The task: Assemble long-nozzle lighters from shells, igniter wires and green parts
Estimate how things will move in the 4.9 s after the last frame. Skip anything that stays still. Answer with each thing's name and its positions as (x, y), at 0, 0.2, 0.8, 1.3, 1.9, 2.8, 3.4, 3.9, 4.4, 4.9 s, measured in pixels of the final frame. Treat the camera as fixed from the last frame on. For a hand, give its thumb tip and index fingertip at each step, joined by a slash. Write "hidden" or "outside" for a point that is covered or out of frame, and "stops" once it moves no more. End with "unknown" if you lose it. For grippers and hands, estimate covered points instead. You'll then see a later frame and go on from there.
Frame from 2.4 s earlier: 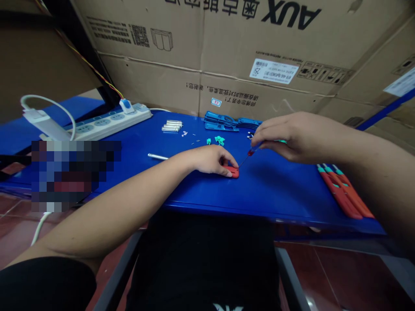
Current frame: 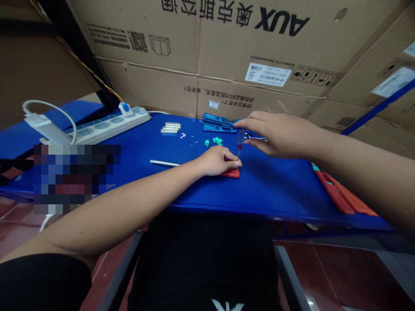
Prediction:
red long-nozzle lighter: (228, 174) (229, 174) (230, 175) (231, 175) (230, 175) (223, 182) (227, 178) (222, 177) (217, 171) (218, 140)
small screwdriver with clear and red handle: (239, 147) (242, 148) (247, 155) (246, 151) (248, 153) (245, 159) (242, 164) (244, 163) stops
left hand: (241, 165)/(240, 167) (241, 166)/(241, 168) (240, 169)/(242, 172) (239, 169)/(240, 173) (238, 170)/(240, 173) (236, 184)/(241, 175) (227, 191)/(234, 179) (217, 188)/(233, 166) (203, 172)/(211, 163) (215, 137)/(217, 128)
right hand: (248, 141)/(235, 126) (251, 139)/(237, 134) (249, 151)/(250, 145) (246, 147)/(250, 142) (254, 150)/(249, 146) (249, 162)/(250, 157) (248, 168)/(249, 167) (252, 161)/(252, 159) (246, 162)/(248, 150) (221, 155)/(217, 131)

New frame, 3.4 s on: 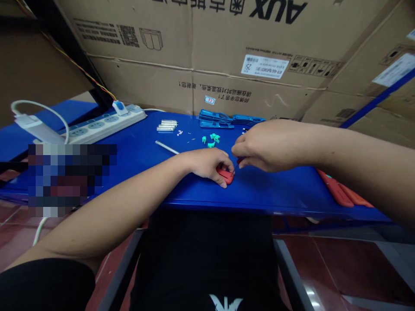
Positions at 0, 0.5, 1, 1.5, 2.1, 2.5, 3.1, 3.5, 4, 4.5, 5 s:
red long-nozzle lighter: (224, 175) (219, 174) (213, 168) (218, 135) (227, 132) (229, 131) (337, 191) (330, 182) (336, 165) (366, 160) (366, 160)
left hand: (225, 188)/(232, 176) (214, 185)/(230, 162) (200, 170)/(208, 161) (211, 134)/(212, 125) (220, 118)/(210, 135) (221, 117)/(209, 134) (199, 90)/(200, 121) (198, 105)/(194, 124) (201, 117)/(200, 122) (204, 101)/(206, 94) (208, 105)/(209, 106)
right hand: (244, 164)/(246, 163) (249, 157)/(248, 154) (243, 158)/(245, 146) (218, 152)/(213, 127) (218, 152)/(217, 129) (220, 150)/(217, 126) (311, 189)/(317, 178) (315, 178)/(313, 177) (301, 158)/(301, 158) (263, 126)/(260, 125) (257, 125)/(254, 125)

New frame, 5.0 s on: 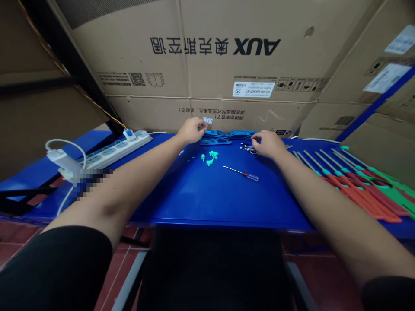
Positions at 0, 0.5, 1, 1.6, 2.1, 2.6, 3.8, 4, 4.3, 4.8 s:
blue lighter shell half: hidden (213, 134) (218, 132) (220, 196) stops
metal nozzle with green collar and igniter wires: hidden hidden hidden hidden hidden hidden (269, 149) (266, 150) (263, 149) (251, 152)
left hand: (205, 126)/(207, 126) (200, 134)/(201, 134) (201, 135)/(201, 136) (209, 168)/(205, 167) (207, 147)/(208, 146) (208, 140)/(208, 141) (220, 167)/(220, 166) (215, 161)/(215, 161) (214, 165)/(215, 164) (219, 159)/(222, 157)
right hand: (253, 140)/(251, 139) (250, 139)/(250, 135) (263, 135)/(262, 133) (268, 153)/(265, 152) (269, 151)/(265, 150) (270, 150)/(266, 149) (266, 152)/(262, 153) (264, 154)/(259, 151) (265, 151)/(261, 151) (255, 156)/(247, 151)

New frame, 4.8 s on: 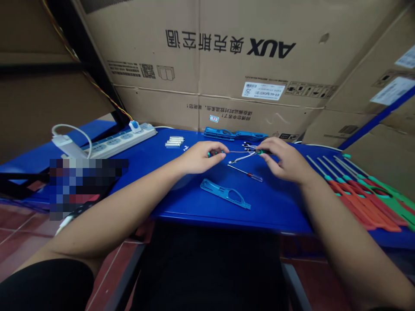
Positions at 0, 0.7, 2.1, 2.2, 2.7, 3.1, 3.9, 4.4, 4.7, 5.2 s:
blue lighter shell half: (224, 194) (225, 194) (231, 197) (231, 197) (232, 199) (232, 202) (217, 198) (219, 200) (219, 201) (229, 197)
metal nozzle with green collar and igniter wires: (259, 152) (264, 185) (255, 210) (254, 210) (256, 215) (251, 209) (244, 203) (243, 201) (244, 202) (257, 207)
left hand: (226, 156)/(229, 155) (230, 179)/(235, 182) (228, 190)/(232, 193) (227, 191)/(232, 194) (226, 193)/(231, 197) (233, 190)/(234, 192) (221, 205)/(225, 190) (221, 204)/(225, 195) (220, 203)/(226, 196) (222, 204)/(233, 197)
right hand: (262, 156)/(255, 151) (267, 190)/(257, 182) (260, 217)/(248, 210) (260, 219)/(248, 211) (257, 221)/(248, 215) (237, 196)/(234, 189) (232, 194)/(223, 195) (231, 195)/(222, 194) (233, 195)/(223, 197) (249, 211)/(246, 208)

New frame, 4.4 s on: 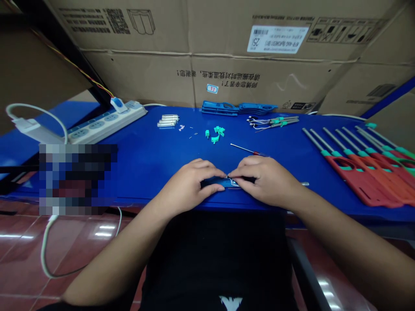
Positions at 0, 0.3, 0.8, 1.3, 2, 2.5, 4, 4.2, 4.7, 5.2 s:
blue lighter shell half: (222, 183) (222, 184) (234, 180) (236, 179) (236, 180) (237, 180) (239, 186) (239, 187) (239, 187) (239, 183)
metal nozzle with green collar and igniter wires: (250, 184) (250, 184) (265, 190) (263, 185) (269, 184) (273, 183) (271, 189) stops
left hand: (224, 189)/(228, 178) (223, 187)/(229, 179) (226, 188)/(238, 180) (231, 187)/(239, 187) (230, 189)/(238, 188) (235, 189)/(235, 189) (254, 192)/(257, 186) (254, 190)/(256, 189) (252, 190)/(255, 190) (243, 192)/(249, 182)
right hand: (236, 177)/(225, 177) (238, 178)/(226, 180) (256, 194)/(252, 191) (256, 186)/(253, 189) (266, 189)/(257, 181) (277, 186)/(265, 180) (269, 192)/(258, 185) (268, 192)/(256, 184) (267, 190)/(256, 188) (265, 188)/(256, 186)

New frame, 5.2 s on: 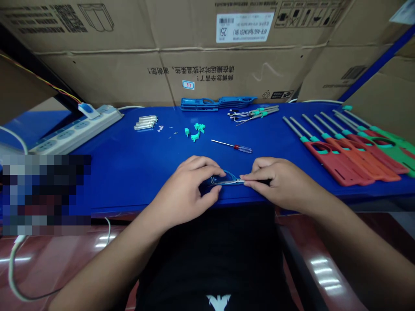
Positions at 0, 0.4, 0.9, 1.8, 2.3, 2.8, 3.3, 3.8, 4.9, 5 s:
blue lighter shell half: (219, 179) (218, 179) (217, 179) (213, 180) (215, 179) (214, 179) (215, 180) (211, 180) stops
metal nozzle with green collar and igniter wires: (250, 181) (247, 180) (246, 180) (246, 180) (243, 183) (241, 182) (242, 181) (241, 181) (238, 183) (237, 183)
left hand: (222, 188)/(227, 177) (217, 191)/(222, 191) (220, 191)/(223, 189) (230, 200)/(233, 200) (223, 199)/(227, 195) (216, 197)/(217, 189) (213, 189)/(214, 190) (203, 191)/(216, 188) (198, 184)/(210, 189) (199, 185)/(209, 189)
right hand: (246, 181)/(237, 180) (246, 181)/(236, 179) (246, 181)/(236, 181) (243, 183)/(237, 181) (238, 183)/(229, 187) (237, 183)/(228, 186) (237, 184)/(228, 185) (237, 184)/(227, 187) (230, 186)/(215, 188) (228, 186)/(214, 189)

